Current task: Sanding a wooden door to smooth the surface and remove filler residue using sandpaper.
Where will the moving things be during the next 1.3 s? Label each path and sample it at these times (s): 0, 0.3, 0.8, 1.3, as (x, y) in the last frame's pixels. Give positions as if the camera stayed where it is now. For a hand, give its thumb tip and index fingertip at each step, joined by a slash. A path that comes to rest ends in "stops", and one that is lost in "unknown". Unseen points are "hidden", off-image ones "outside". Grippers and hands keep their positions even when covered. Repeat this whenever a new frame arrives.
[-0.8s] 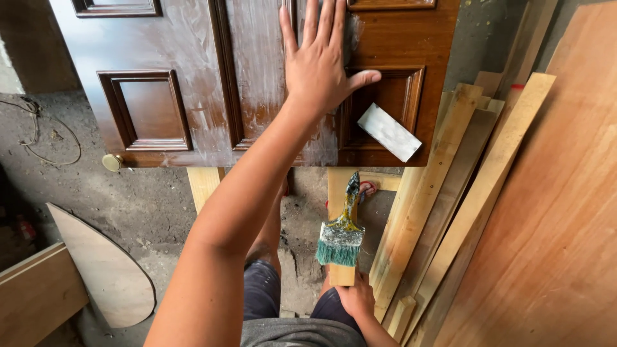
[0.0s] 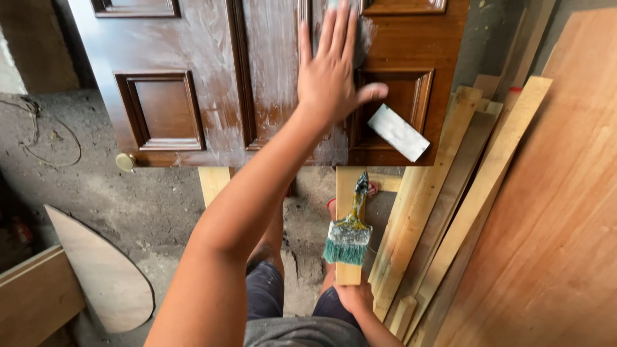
right hand: (333, 277)/(357, 273) (333, 276)/(354, 273) (336, 280)/(350, 270) (339, 281)/(363, 252)

